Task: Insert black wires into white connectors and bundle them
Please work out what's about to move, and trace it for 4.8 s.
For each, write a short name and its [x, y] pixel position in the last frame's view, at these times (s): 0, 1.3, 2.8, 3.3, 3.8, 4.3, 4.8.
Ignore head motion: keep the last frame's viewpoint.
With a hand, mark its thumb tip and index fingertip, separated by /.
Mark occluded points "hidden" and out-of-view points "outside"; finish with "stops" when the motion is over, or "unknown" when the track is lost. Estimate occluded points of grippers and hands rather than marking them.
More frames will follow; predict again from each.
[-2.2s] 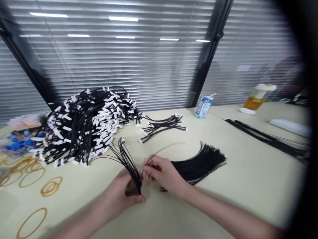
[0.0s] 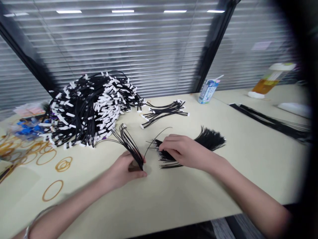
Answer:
single black wire: hidden [234, 127] [186, 171] [185, 167] [187, 170] [184, 171] [151, 143]
right hand: [169, 149]/[159, 152] [185, 118]/[180, 114] [148, 161]/[141, 164] [148, 161]/[145, 159] [150, 160]/[144, 160] [147, 163]/[144, 163] [150, 147]/[151, 148]

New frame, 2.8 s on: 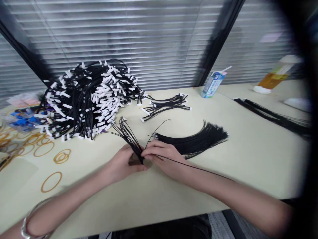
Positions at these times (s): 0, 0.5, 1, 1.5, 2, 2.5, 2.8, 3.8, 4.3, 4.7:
single black wire: [189, 165] [188, 162] [189, 164] [186, 166] [152, 137] hidden hidden hidden hidden hidden
single black wire: hidden hidden hidden hidden hidden hidden hidden [186, 115] [206, 111] [176, 142]
right hand: [149, 155]/[142, 158] [149, 154]/[146, 153] [151, 154]/[145, 154] [147, 157]/[145, 156] [151, 141]/[152, 142] [169, 142]/[168, 142] [174, 144]/[177, 148] [193, 116]/[182, 109] [179, 120]/[175, 121] [149, 152]/[148, 152]

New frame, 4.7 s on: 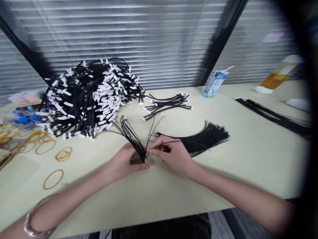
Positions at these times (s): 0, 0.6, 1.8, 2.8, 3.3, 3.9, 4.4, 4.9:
single black wire: [178, 141] [180, 151] [184, 160] [180, 155] [161, 131] hidden hidden hidden
left hand: [149, 165]/[146, 155] [149, 165]/[147, 155] [148, 164]/[147, 155] [148, 165]/[147, 156] [149, 165]/[146, 156] [147, 158]/[142, 151] stops
right hand: [151, 150]/[150, 151] [150, 152]/[146, 152] [151, 152]/[143, 152] [148, 153]/[144, 155] [169, 135]/[164, 131] [176, 147]/[174, 146] [176, 141]/[179, 144] [212, 107]/[212, 95]

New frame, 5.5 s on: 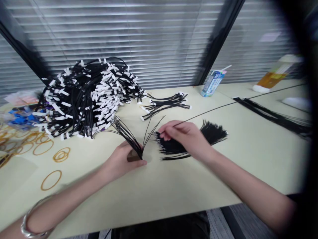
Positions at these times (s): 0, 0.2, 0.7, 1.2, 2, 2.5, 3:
single black wire: [224, 106] [198, 146] [198, 156] [194, 155] [191, 172] [194, 185] [189, 168]
right hand: [167, 128]/[161, 133] [150, 148]/[147, 151] [150, 151]/[147, 156] [149, 151]/[146, 155] [151, 149]/[149, 154] [150, 152]/[146, 152] [150, 152]/[145, 156]

